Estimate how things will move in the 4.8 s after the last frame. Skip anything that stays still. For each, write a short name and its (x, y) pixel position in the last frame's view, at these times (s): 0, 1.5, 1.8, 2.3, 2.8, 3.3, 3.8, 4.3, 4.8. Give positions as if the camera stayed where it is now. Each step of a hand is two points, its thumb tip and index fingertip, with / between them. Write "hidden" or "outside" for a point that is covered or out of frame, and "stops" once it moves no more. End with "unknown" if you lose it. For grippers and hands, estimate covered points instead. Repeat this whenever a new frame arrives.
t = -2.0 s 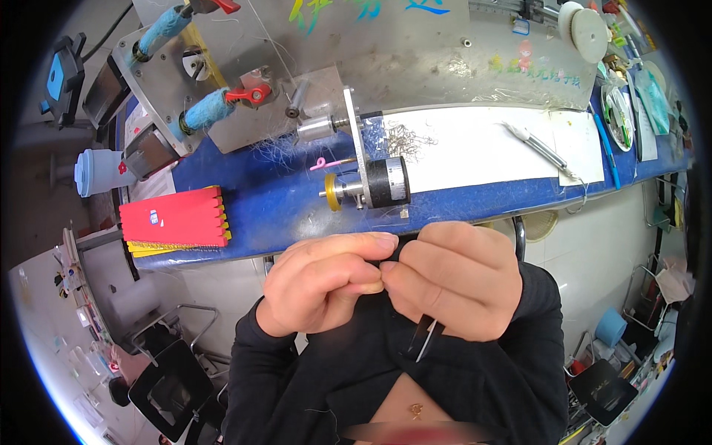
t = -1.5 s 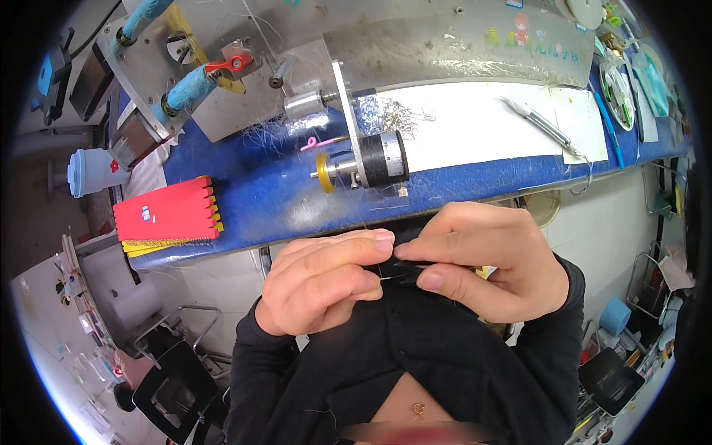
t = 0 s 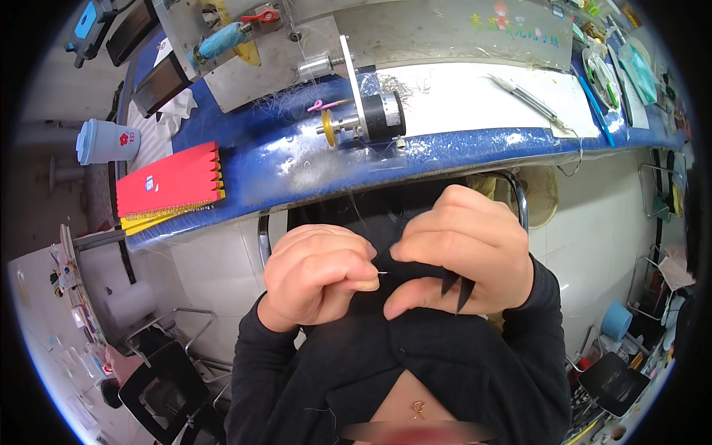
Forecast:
black and gold thread snips: (461, 278) (370, 252) (415, 255) (329, 221) (362, 250) (298, 224) (260, 244) (226, 227) (215, 235)
fishing hook with thin line: (383, 273) hidden (366, 264) (304, 247) (327, 270) (271, 238) (239, 243) (210, 246) (209, 246)
left hand: (382, 272)/(366, 264) (330, 262)/(307, 241) (359, 271)/(344, 247) (274, 210)/(277, 213) (299, 218)/(320, 216) (265, 249)/(292, 247) (248, 269)/(268, 293) (197, 256)/(193, 235) (204, 251)/(213, 248)
right hand: (390, 286)/(403, 260) (328, 255)/(316, 243) (376, 256)/(372, 251) (307, 243)/(307, 247) (335, 262)/(332, 258) (277, 233)/(264, 230) (254, 248)/(229, 252) (229, 237)/(203, 239) (220, 242)/(197, 242)

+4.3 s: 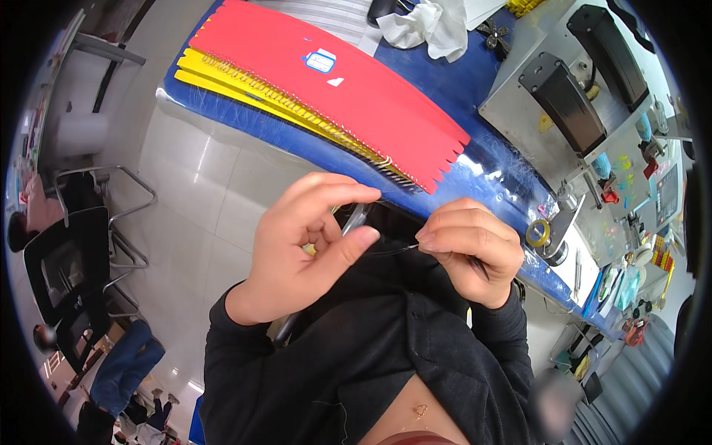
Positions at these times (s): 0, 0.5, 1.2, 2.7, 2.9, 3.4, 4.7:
black and gold thread snips: (476, 263) (450, 254) hidden hidden hidden hidden (589, 276)
fishing hook with thin line: (412, 247) (390, 234) hidden hidden hidden hidden hidden
red notched foam board: (343, 87) (343, 87) (326, 74) (305, 89) (305, 92) (141, 83) hidden
left hand: (370, 237)/(375, 203) (372, 231)/(383, 233) (218, 131)/(234, 134) (190, 141)/(188, 138) (278, 188)/(276, 185) (292, 287)/(271, 197) unknown
right hand: (423, 243)/(422, 240) (399, 235)/(395, 229) (415, 140)/(432, 94) (399, 140)/(413, 95) (396, 138)/(411, 110) (275, 241)/(280, 194) (584, 257)/(599, 244)

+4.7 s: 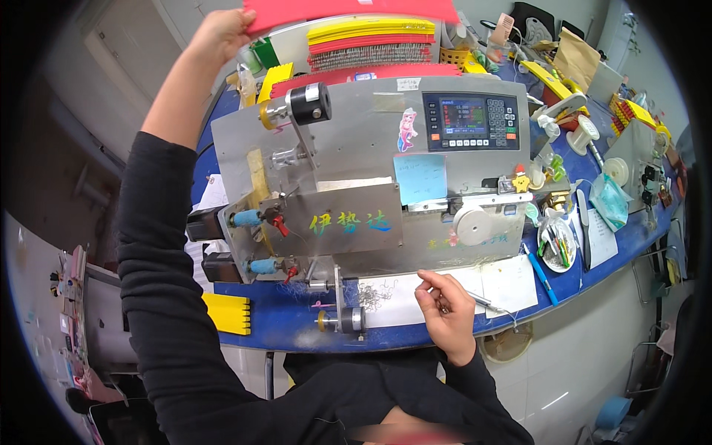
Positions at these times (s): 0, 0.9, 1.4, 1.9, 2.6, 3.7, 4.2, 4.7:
black and gold thread snips: (442, 303) (431, 301) (415, 309) (417, 321) (422, 162) (479, 122) (521, 86) (484, 65)
red notched foam board: (350, 7) (359, 71) (347, 74) stops
blue sticky note: (421, 178) (421, 178) (421, 178) (421, 178) (419, 182) (446, 148) (455, 78) (420, 58)
left hand: (247, 10)/(250, 12) (271, 68)/(263, 64) (267, 244)/(275, 198) outside outside outside (296, 326)/(285, 321) (295, 321)/(293, 318)
right hand: (417, 294)/(420, 272) (409, 294)/(410, 276) (394, 302)/(393, 287) (396, 309)/(392, 297) (411, 160)/(394, 154) (453, 125)/(447, 116) (485, 85)/(484, 78) (447, 69)/(450, 65)

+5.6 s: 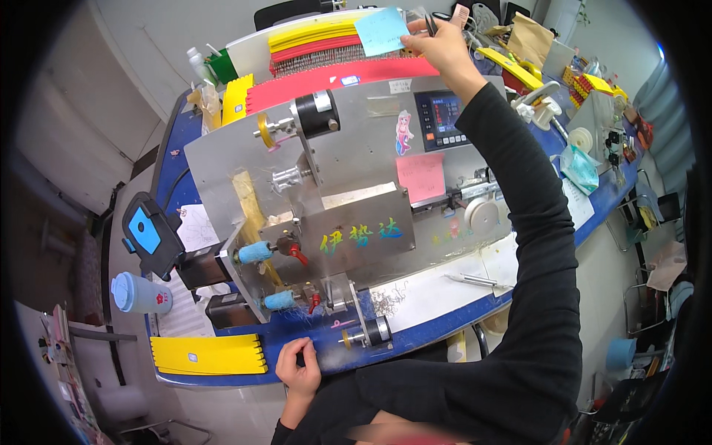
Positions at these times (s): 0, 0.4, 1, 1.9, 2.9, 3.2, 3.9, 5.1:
black and gold thread snips: (433, 28) (401, 52) (398, 54) (394, 56) (439, 297) (431, 290) (437, 300) (437, 300)
blue sticky note: (383, 32) (373, 62) (380, 61) (372, 63) hidden hidden hidden (362, 136)
left hand: (308, 343)/(307, 341) (308, 343)/(305, 341) (309, 343)/(307, 340) (308, 340)/(306, 337) (306, 343)/(305, 340) (303, 343)/(300, 338) (363, 360)/(368, 341) (348, 365)/(349, 357)
right hand: (400, 39)/(405, 30) (394, 65)/(400, 46) (400, 69)/(408, 49) (390, 76)/(391, 66) (435, 304)/(432, 283) (431, 295)/(430, 274) (414, 338)/(414, 334) (497, 366)/(476, 349)

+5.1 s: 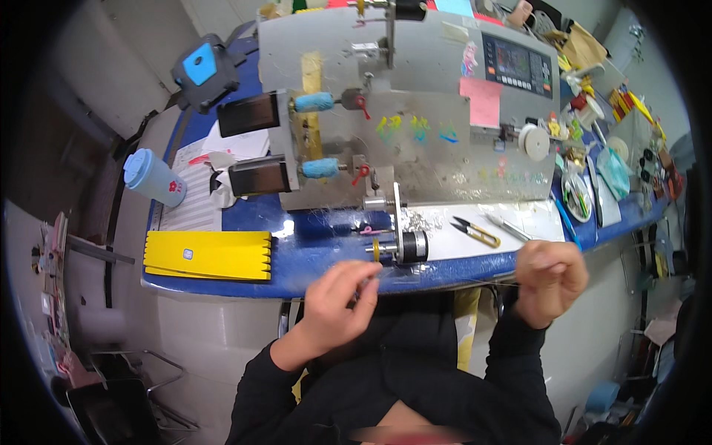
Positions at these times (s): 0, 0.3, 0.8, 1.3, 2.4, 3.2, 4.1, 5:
left hand: (371, 281)/(376, 267) (328, 264)/(329, 249) (325, 261)/(322, 247) (329, 220)/(327, 205) (352, 196)/(354, 212) (350, 200)/(351, 188) (357, 211)/(357, 216) (353, 210)/(356, 221)
right hand: (560, 274)/(532, 261) (619, 250)/(607, 244) (581, 294)/(587, 297) (584, 234)/(588, 225) (438, 270)/(440, 260) (418, 243)/(415, 230) (396, 330)/(392, 312) (387, 223)/(383, 200)

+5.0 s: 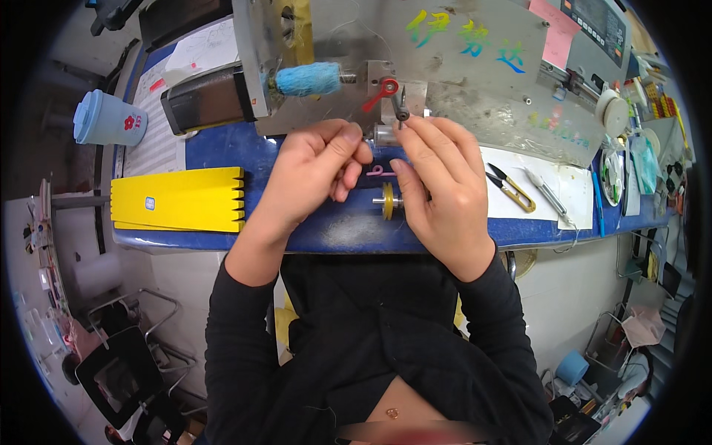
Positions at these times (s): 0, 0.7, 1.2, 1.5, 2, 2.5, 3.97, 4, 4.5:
silver metal spool: (386, 136) (386, 136) (386, 136) (386, 136) (386, 136) (386, 136) (307, 159) (306, 161) (297, 183)
small metal thumb nut: hidden (370, 138) (366, 136) (363, 134) (340, 137) (407, 222) hidden hidden hidden
left hand: (357, 139)/(360, 154) (373, 144)/(369, 126) (364, 141)/(366, 125) (362, 118)/(360, 133) (331, 109)/(340, 130) (400, 207)/(407, 226) (285, 166)/(293, 137) (283, 168)/(290, 137) (275, 195)/(273, 159)
right hand: (405, 163)/(403, 131) (403, 164)/(403, 131) (400, 165)/(400, 128) (400, 164)/(401, 130) (410, 172)/(414, 145) (411, 234)/(417, 233) (444, 206)/(441, 166) (425, 208)/(421, 165) (374, 186)/(377, 150)

